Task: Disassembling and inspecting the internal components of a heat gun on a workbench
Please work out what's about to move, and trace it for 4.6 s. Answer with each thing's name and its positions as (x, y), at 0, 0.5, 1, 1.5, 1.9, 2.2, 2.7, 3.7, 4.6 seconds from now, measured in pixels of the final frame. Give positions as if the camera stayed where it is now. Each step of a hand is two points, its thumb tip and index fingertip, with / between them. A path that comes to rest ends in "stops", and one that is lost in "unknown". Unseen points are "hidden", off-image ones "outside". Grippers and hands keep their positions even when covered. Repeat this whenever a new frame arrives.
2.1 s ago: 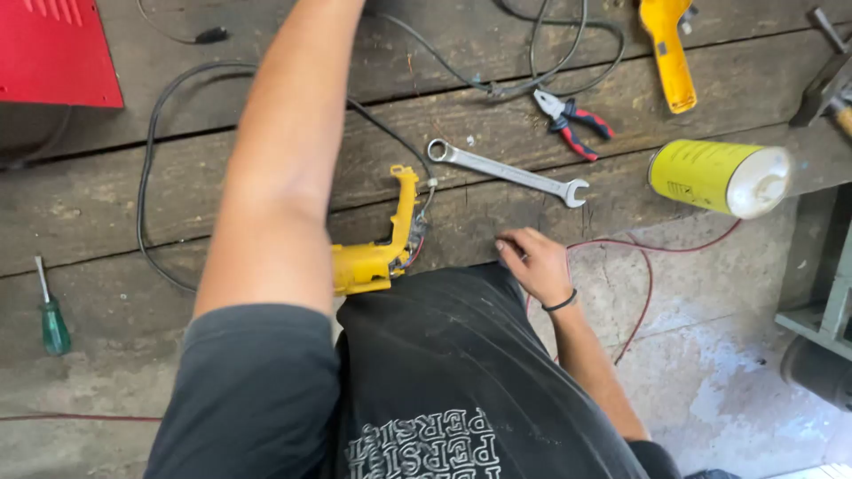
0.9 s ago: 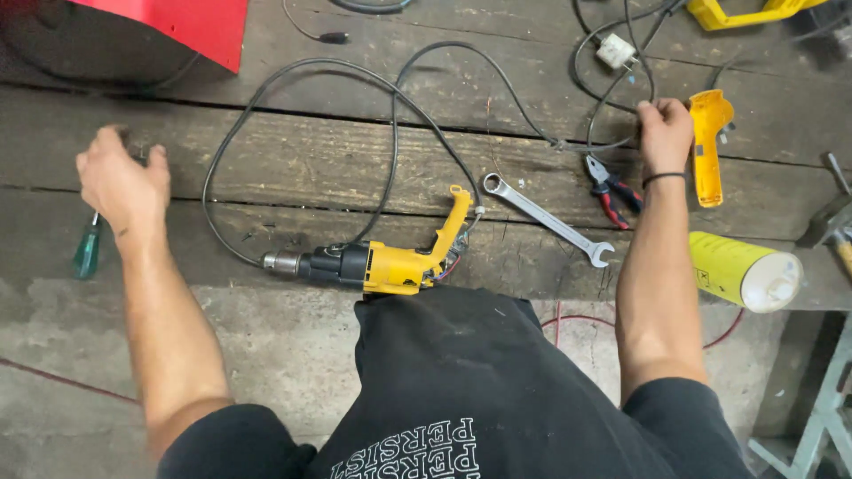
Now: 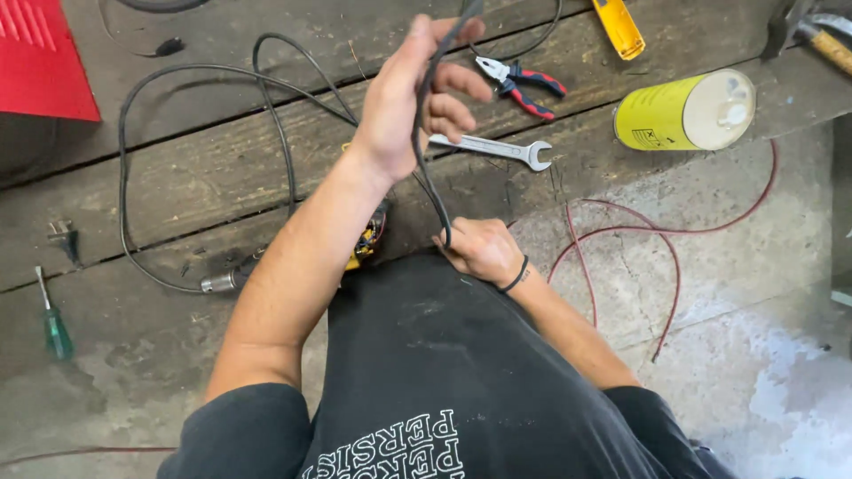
black power cord: (423, 166) (446, 183) (415, 173) (428, 189) (428, 193) (436, 196) (482, 221) (464, 209) (483, 201)
left hand: (421, 25)/(480, 31) (440, 191)/(466, 201) (464, 217)/(466, 182) (462, 230)/(463, 222) (432, 224)/(439, 223) (457, 243)/(458, 240) (459, 253)/(454, 245) (489, 301)/(499, 298) (324, 282)/(296, 250)
right hand: (437, 240)/(450, 243) (487, 216)/(480, 174) (445, 213)/(459, 209) (460, 244)/(467, 223) (467, 247)/(474, 237) (477, 246)/(483, 237) (555, 248)/(543, 217) (502, 298)/(497, 290) (581, 114)/(558, 105)

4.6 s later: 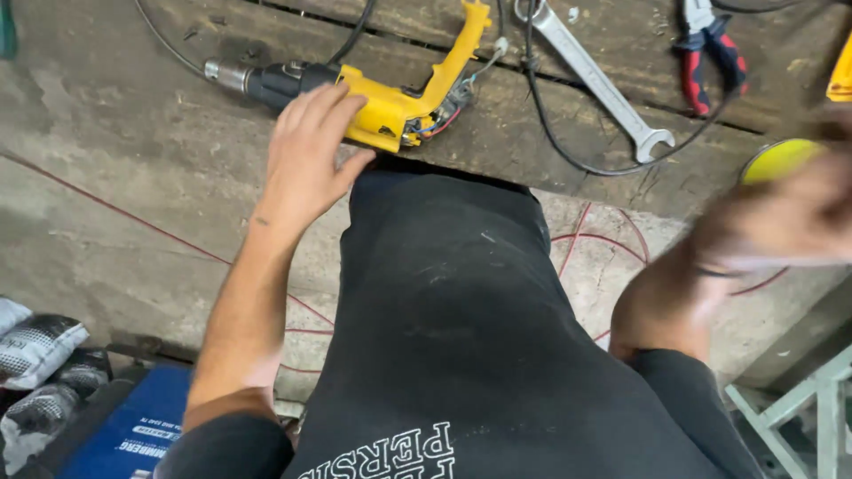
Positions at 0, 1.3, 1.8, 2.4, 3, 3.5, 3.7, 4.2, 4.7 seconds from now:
yellow and black power drill with opened handle: (367, 109) (376, 97) (379, 99) (382, 102) (391, 118) (392, 107) (393, 92) (393, 83) (400, 78)
black power cord: (586, 168) (553, 137) stops
left hand: (371, 155)/(360, 99) (375, 144)/(398, 69) (374, 139)/(395, 62) (377, 140)/(397, 76) (377, 152)/(417, 99) (385, 130)/(421, 69) (395, 118)/(417, 55) (408, 110)/(408, 50) (413, 100)/(411, 37)
right hand: (849, 154)/(815, 121) (429, 117)/(435, 112) (454, 107)/(457, 110) (477, 126)/(479, 122) (469, 158)/(471, 154) (463, 126)/(464, 109) (441, 108)/(444, 79) (443, 83)/(437, 83) (485, 83)/(465, 93)

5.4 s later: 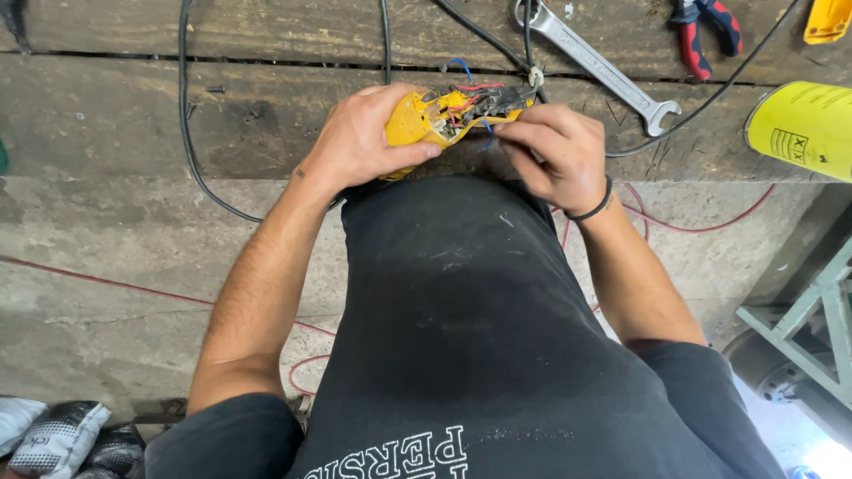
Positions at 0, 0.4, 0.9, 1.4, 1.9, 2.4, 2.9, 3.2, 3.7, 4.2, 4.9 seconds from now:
yellow and black power drill with opened handle: (415, 122) (414, 122) (413, 118) (412, 119) (410, 117) (413, 117) (420, 125) (422, 140) (450, 146) (461, 152) (373, 97)
left hand: (435, 149)/(422, 96) (434, 145)/(421, 97) (431, 137)/(417, 97) (432, 142)/(418, 97) (432, 138)/(418, 93) (434, 138)/(416, 95) (439, 153)/(425, 98) (442, 173)/(421, 102) (470, 174)/(442, 111) (458, 193)/(455, 127) (384, 120)/(351, 62)
right hand: (502, 137)/(498, 132) (471, 130)/(460, 119) (497, 121)/(486, 108) (446, 112)/(463, 105) (461, 105)/(472, 97) (456, 144)/(458, 122) (587, 82)/(583, 79) (518, 172)/(518, 163) (564, 141)/(560, 134) (570, 116)/(571, 114) (654, 96)/(653, 91)

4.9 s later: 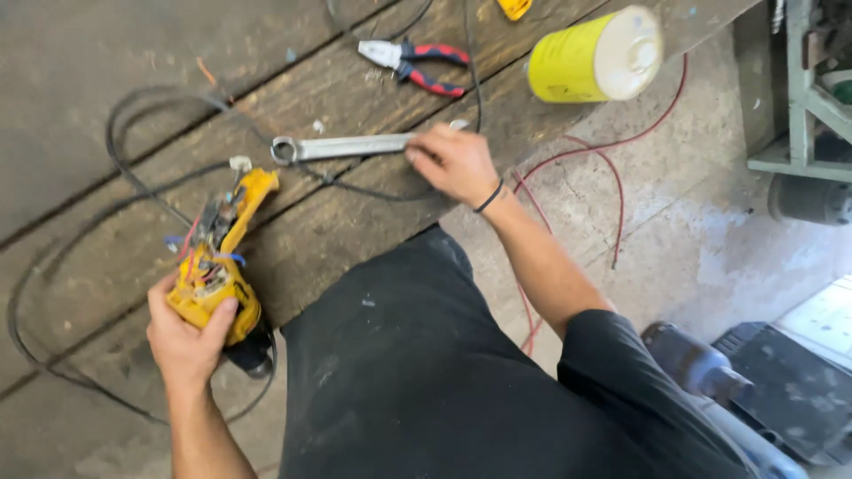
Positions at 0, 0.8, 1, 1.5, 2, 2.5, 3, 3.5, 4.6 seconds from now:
yellow and black power drill with opened handle: (213, 290) (151, 301) (146, 306) (235, 408) stops
cut plastic bin of wrenches: hidden hidden hidden hidden hidden (330, 211) (330, 232) (266, 241) (223, 313)
left hand: (230, 301)/(181, 279) (158, 277)/(149, 289) (155, 293)/(141, 285) (198, 410)/(193, 400) (397, 404)/(398, 398) outside (336, 437)/(334, 432) (326, 376)/(330, 364) (314, 385)/(309, 381)
right hand: (410, 150)/(410, 145) (373, 249)/(371, 240) (347, 269)/(348, 261) (319, 358)/(315, 349) (352, 247)/(350, 226) (357, 235)/(349, 223) (373, 277)/(372, 258) (359, 227)/(355, 220) (474, 293)/(472, 282)

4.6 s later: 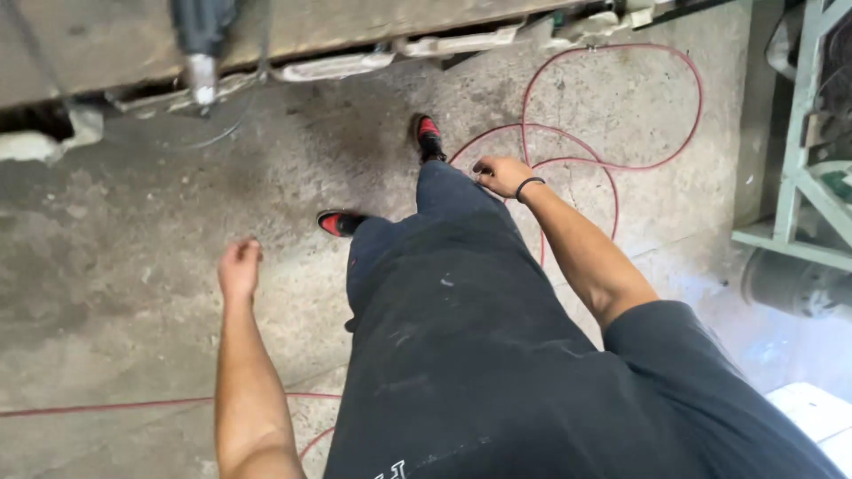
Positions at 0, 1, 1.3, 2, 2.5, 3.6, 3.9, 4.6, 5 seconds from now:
cut plastic bin of screwdrivers and assorted tools: (586, 24) (597, 14) (607, 13) (616, 26) (641, 48) (634, 28) outside (637, 13) (624, 24)
left hand: (255, 240)/(250, 238) (473, 180)/(462, 179) (490, 201)/(479, 198) (502, 281)/(492, 274) (531, 222)/(524, 215) (530, 228)/(521, 225) (533, 199)/(523, 197) (543, 189)/(530, 193) (490, 295)/(484, 290)
right hand: (477, 178)/(476, 171) (575, 44)/(575, 49) (578, 51)/(575, 46) (596, 83)/(590, 79) (601, 97)/(602, 100) (612, 90)/(603, 89) (613, 67)/(602, 67) (561, 104)/(547, 103) (487, 202)/(472, 198)

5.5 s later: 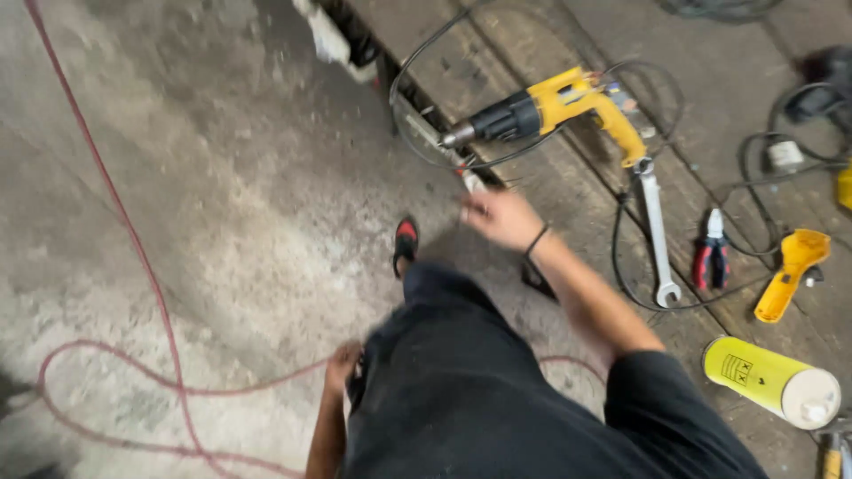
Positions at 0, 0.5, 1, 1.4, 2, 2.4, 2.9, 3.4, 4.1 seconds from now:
yellow and black power drill with opened handle: (556, 101) (556, 101) (556, 101) (560, 91) (567, 88) (565, 97) (568, 105) (567, 118) (566, 123)
left hand: (359, 346)/(361, 353) (278, 222)/(286, 224) outside (546, 28)/(551, 31) (611, 24)/(618, 16) (608, 30)/(615, 23) (603, 38)/(615, 22) (606, 63)/(606, 47) (604, 85)/(611, 64)
right hand: (465, 216)/(462, 203) (485, 62)/(491, 51) (573, 76)/(575, 77) (671, 75)/(670, 75) (653, 7)/(640, 18) (626, 17)/(623, 22) (622, 36)/(623, 41) (625, 53)/(627, 59) (638, 68)/(643, 77)

